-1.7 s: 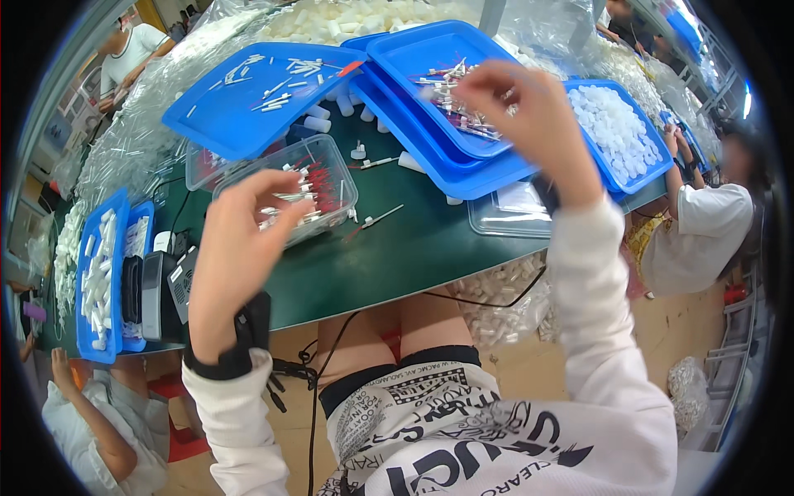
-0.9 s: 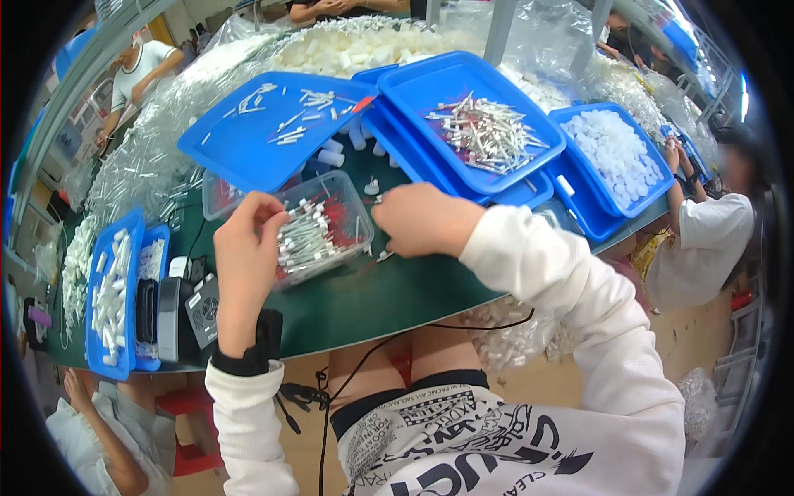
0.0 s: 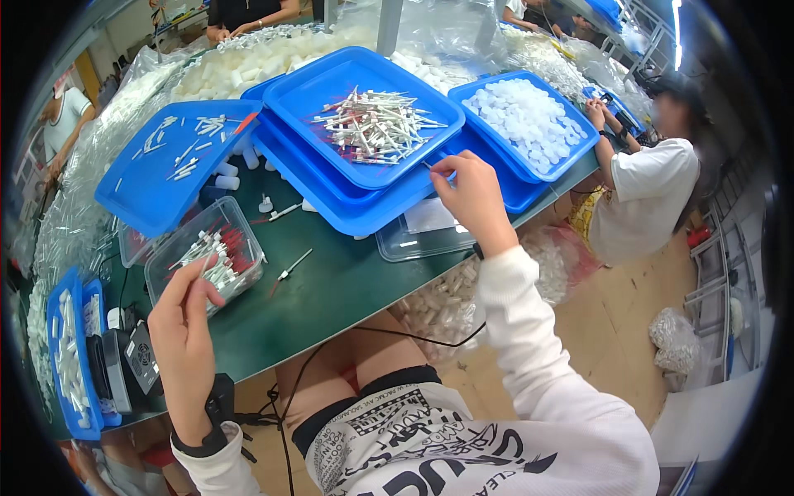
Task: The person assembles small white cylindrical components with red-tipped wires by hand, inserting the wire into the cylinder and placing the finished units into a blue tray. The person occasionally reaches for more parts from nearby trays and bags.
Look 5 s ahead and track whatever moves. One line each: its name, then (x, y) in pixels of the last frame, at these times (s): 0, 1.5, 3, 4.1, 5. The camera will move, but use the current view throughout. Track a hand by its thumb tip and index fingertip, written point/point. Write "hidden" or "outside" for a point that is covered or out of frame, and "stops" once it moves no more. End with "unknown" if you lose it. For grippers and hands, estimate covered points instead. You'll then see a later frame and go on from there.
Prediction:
blue tray of finished wire units: (363, 117) (363, 117) (348, 102) stops
white stem with red-tipped wire: (208, 263) (234, 319) (233, 326) hidden hidden
left hand: (198, 283)/(208, 263) (228, 317)/(242, 316) (229, 326)/(241, 327) (265, 332)/(269, 331) (271, 335)/(270, 337)
right hand: (433, 178)/(435, 171) (411, 175)/(419, 167) (399, 151)/(387, 138) (469, 86)/(466, 83) (456, 84)/(453, 74)

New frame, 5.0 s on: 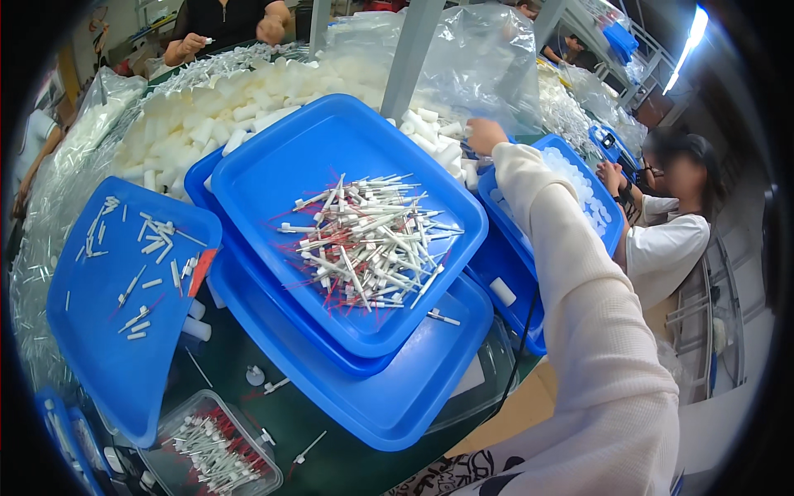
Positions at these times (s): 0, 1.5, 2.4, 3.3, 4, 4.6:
white stem with red-tipped wire: hidden (288, 485) outside outside outside outside
small white tube: hidden (370, 445) (329, 491) (336, 469) outside outside
left hand: outside (289, 493)/(292, 487) outside outside outside outside
right hand: (468, 140)/(464, 124) (388, 392)/(349, 388) (396, 380)/(365, 358) (348, 448)/(350, 444) outside outside

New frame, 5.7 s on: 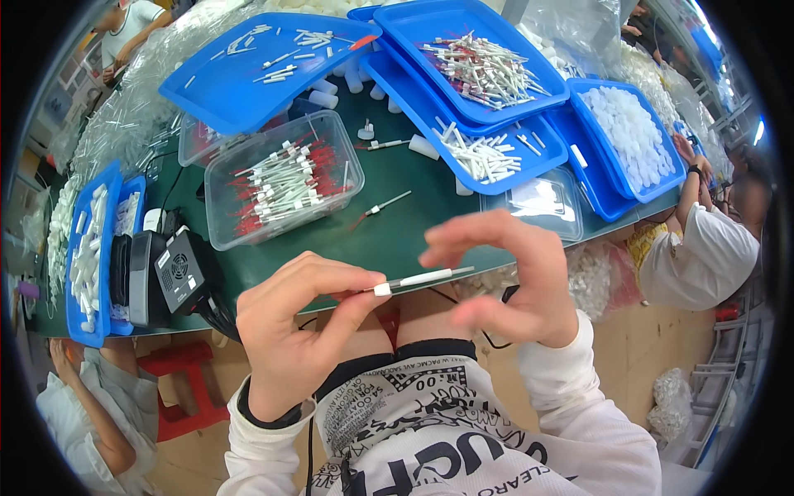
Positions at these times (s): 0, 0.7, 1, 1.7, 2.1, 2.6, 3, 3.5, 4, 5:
white stem with red-tipped wire: (403, 284) (487, 61) (444, 81) hidden hidden hidden hidden hidden hidden hidden
white stem with red-tipped wire: hidden hidden hidden (291, 131) (320, 121) (343, 153) (396, 211) (393, 219) (381, 208) (401, 235)
small white tube: hidden hidden hidden hidden hidden hidden (441, 201) (432, 210) (421, 203) (417, 228)
left hand: (365, 294)/(369, 281) (271, 204)/(267, 176) (270, 184)/(273, 168) (284, 144)/(281, 142) (300, 122)/(326, 128) (330, 159)/(352, 159) (371, 215)/(387, 210) (369, 225)/(385, 211) (367, 224)/(372, 195) (378, 254)/(386, 224)
right hand: (425, 292)/(428, 249) (485, 73)/(487, 74) (454, 81)/(453, 78) (525, 71)/(524, 73) (495, 45)/(502, 45) (487, 157)/(488, 153) (467, 205)/(471, 206) (453, 221)/(431, 204) (436, 213)/(435, 197) (434, 227)/(443, 216)

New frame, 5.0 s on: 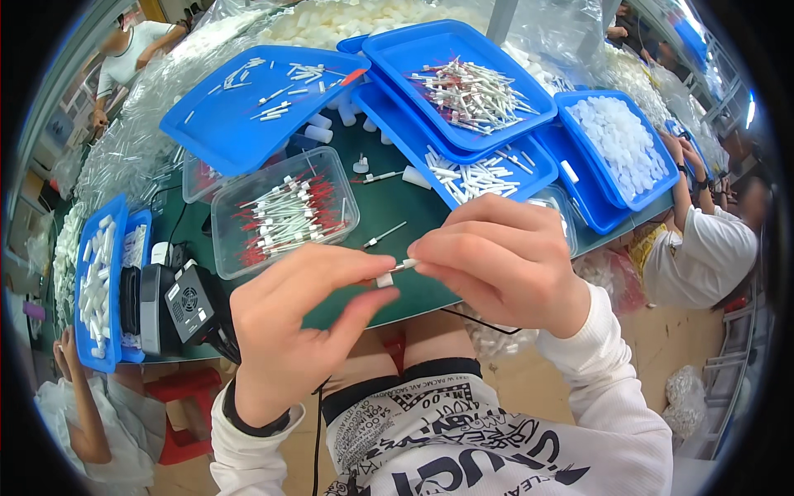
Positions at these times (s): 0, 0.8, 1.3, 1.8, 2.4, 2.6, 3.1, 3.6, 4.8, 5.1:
white stem with red-tipped wire: (396, 270) (407, 287) (411, 277) (464, 102) hidden hidden hidden hidden hidden hidden
small white tube: (411, 263) (419, 282) (427, 272) hidden hidden hidden hidden hidden hidden hidden
white stem with red-tipped wire: hidden hidden hidden hidden hidden hidden (304, 178) (323, 223) (375, 263) (399, 244)
small white tube: hidden hidden hidden hidden hidden hidden hidden (502, 162) (416, 262) (425, 236)
left hand: (376, 288)/(381, 262) (384, 296)/(390, 282) (379, 293)/(382, 278) (289, 213)/(284, 180) (300, 220)/(299, 211) (297, 214)/(294, 208) (296, 192)/(297, 171) (316, 225)/(308, 201) (384, 269)/(363, 231) (373, 268)/(371, 240)
right hand: (427, 261)/(433, 252) (425, 283)/(434, 267) (433, 276)/(439, 248) (477, 103)/(475, 96) (490, 185)/(487, 176) (477, 186)/(475, 178) (481, 188)/(482, 180) (503, 173)/(504, 158) (432, 272)/(422, 256) (437, 241)/(440, 230)

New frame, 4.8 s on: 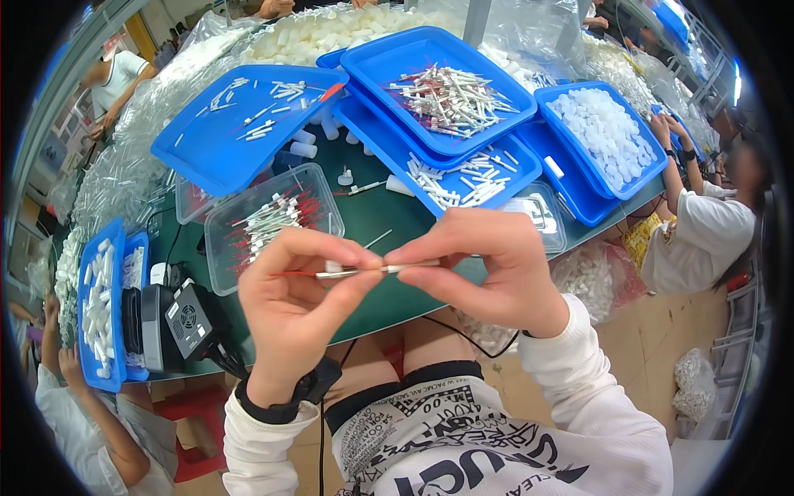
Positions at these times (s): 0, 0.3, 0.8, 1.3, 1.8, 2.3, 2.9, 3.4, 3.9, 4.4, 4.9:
white stem with red-tipped wire: (355, 272) (378, 252) (383, 270) (392, 287) (415, 126) hidden hidden hidden hidden hidden hidden
small white tube: (393, 268) (403, 242) (400, 265) (409, 280) hidden hidden hidden hidden hidden hidden hidden
white stem with red-tipped wire: hidden hidden hidden hidden hidden hidden (286, 199) (369, 261) (385, 261) (357, 261) (367, 294)
small white tube: hidden hidden hidden hidden hidden hidden (462, 174) (399, 246) (402, 257) (382, 249) (377, 289)
left hand: (365, 277)/(341, 242) (355, 276)/(351, 250) (355, 284)/(359, 266) (363, 296)/(370, 277) (302, 230)/(291, 197) (286, 240)/(281, 238) (286, 209)/(302, 177) (349, 274)/(359, 263) (361, 275)/(373, 258) (320, 281)/(332, 260) (356, 303)/(351, 282)
right hand: (410, 277)/(399, 262) (415, 247)/(417, 236) (409, 268)/(410, 258) (399, 287)/(397, 269) (436, 123)/(437, 121) (463, 163)/(465, 156) (468, 180)/(470, 170) (414, 250)/(405, 231) (418, 259)/(407, 245) (398, 248)/(397, 238) (389, 286)/(391, 279)

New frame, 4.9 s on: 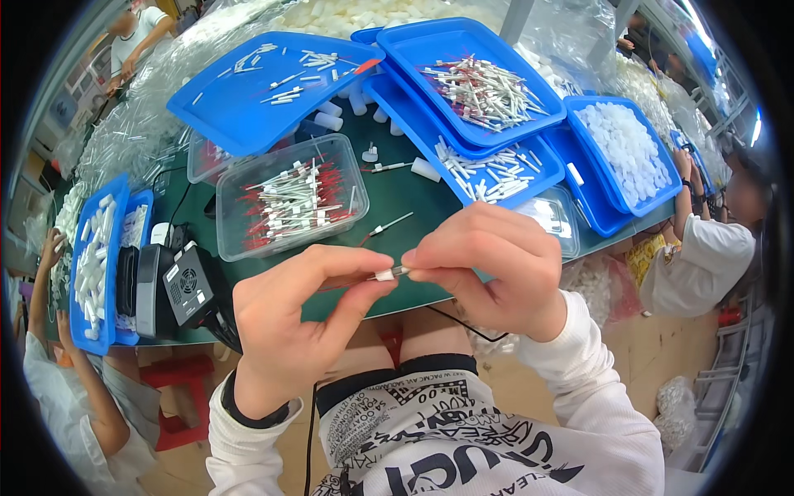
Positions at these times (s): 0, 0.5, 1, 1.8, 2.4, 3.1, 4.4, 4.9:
white stem with red-tipped wire: (395, 273) (397, 255) (491, 86) hidden hidden hidden hidden hidden
small white tube: (406, 269) (412, 251) hidden hidden hidden hidden hidden hidden
white stem with red-tipped wire: hidden hidden hidden (313, 178) (365, 185) (341, 255) (364, 318) (400, 302)
small white tube: hidden hidden hidden hidden (437, 165) (376, 244) (373, 312) (415, 296)
left hand: (379, 281)/(379, 258) (363, 267)/(357, 233) (303, 206)/(306, 192) (315, 188)/(304, 189) (332, 199)/(353, 186) (334, 266)/(333, 234) (348, 326)/(351, 308) (377, 313)/(387, 294)
right hand: (417, 267)/(423, 260) (419, 268)/(411, 193) (501, 82)/(505, 80) (476, 193)/(480, 185) (457, 184)/(445, 165) (387, 252)/(383, 224) (379, 315)/(381, 304) (432, 298)/(437, 281)

